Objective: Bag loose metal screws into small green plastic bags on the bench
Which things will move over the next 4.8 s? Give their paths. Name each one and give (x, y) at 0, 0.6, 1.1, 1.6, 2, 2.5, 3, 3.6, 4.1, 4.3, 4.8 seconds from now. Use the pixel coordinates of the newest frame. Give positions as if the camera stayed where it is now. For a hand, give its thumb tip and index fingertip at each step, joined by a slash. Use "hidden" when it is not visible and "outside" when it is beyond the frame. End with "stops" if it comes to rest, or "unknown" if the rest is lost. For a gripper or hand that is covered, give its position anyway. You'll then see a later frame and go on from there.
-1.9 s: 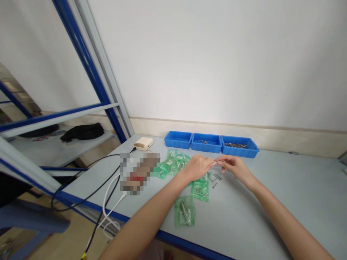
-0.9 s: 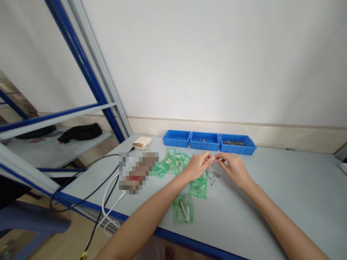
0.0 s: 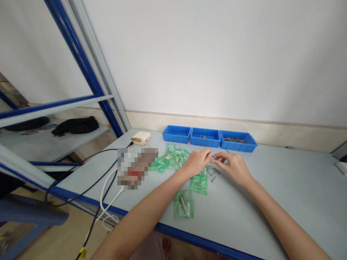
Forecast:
small silver screw: (212, 157) (213, 155) (213, 153) (214, 153) (214, 155) (215, 156) (214, 156) (214, 156) (213, 156) (208, 147) (202, 129)
left hand: (211, 154)/(210, 158) (212, 156)/(210, 156) (212, 155)/(213, 158) (214, 156)/(214, 156) (217, 158)/(214, 155) (217, 158)/(214, 156) (216, 158)/(214, 155) (214, 156)/(213, 158) (212, 155)/(211, 157) (208, 149)/(206, 154) (204, 129)/(201, 128)
right hand: (213, 160)/(212, 159) (215, 158)/(215, 162) (215, 157)/(213, 156) (216, 158)/(213, 158) (217, 157)/(213, 158) (215, 158)/(214, 159) (216, 157)/(213, 159) (215, 159)/(213, 159) (216, 157)/(216, 163) (232, 151)/(238, 157) (232, 162)/(232, 164)

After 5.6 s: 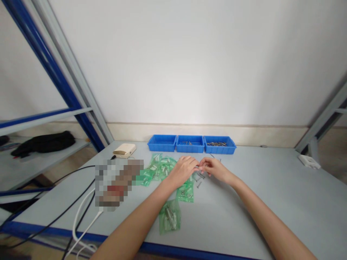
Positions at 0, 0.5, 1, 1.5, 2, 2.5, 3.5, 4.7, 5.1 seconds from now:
left hand: (200, 170)/(198, 168) (197, 164)/(196, 167) stops

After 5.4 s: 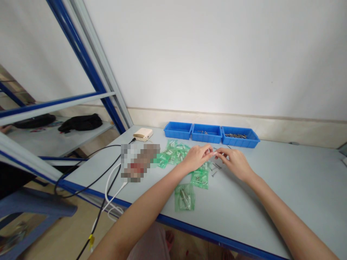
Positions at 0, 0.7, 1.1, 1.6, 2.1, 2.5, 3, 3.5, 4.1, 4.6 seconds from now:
small silver screw: (214, 152) (213, 151) (214, 152) (212, 150) (202, 139) (202, 130) (197, 145) (196, 143) (196, 142) (201, 132)
left hand: (216, 154)/(213, 154) (214, 152)/(211, 158) (214, 152)/(212, 157) (212, 151)/(209, 158) (203, 138)/(200, 147) (205, 130)/(200, 129) (199, 147)/(197, 144) (197, 145)/(195, 144) (196, 144)/(196, 144) (201, 132)/(200, 133)
right hand: (216, 153)/(215, 157) (215, 155)/(213, 150) (216, 154)/(214, 156) (215, 152)/(211, 150) (217, 155)/(210, 153) (219, 154)/(219, 155) (220, 152)/(218, 153) (217, 154)/(215, 154) stops

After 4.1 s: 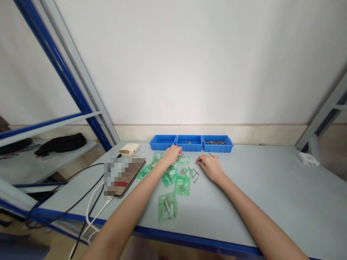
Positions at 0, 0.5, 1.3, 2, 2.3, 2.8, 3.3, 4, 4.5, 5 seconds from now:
small silver screw: (181, 152) (183, 143) hidden hidden hidden hidden hidden hidden hidden hidden
left hand: (181, 154)/(181, 154) (184, 143)/(183, 144) (196, 165)/(197, 162) (193, 160)/(194, 162) stops

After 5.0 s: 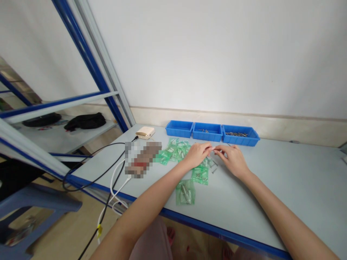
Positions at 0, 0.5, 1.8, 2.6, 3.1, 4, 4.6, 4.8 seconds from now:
small silver screw: (213, 149) (212, 149) (213, 149) (203, 127) hidden hidden hidden hidden
left hand: (213, 148)/(212, 154) (214, 149)/(212, 154) (214, 148)/(210, 156) (204, 126)/(202, 125) (216, 154)/(215, 154) (214, 157)/(213, 153) (212, 149)/(210, 152) (214, 149)/(212, 151)
right hand: (215, 151)/(213, 152) (215, 152)/(213, 151) (215, 150)/(214, 153) (229, 153)/(229, 152) (225, 154)/(223, 155) (218, 153)/(216, 155) (214, 150)/(214, 149) (216, 150)/(214, 150)

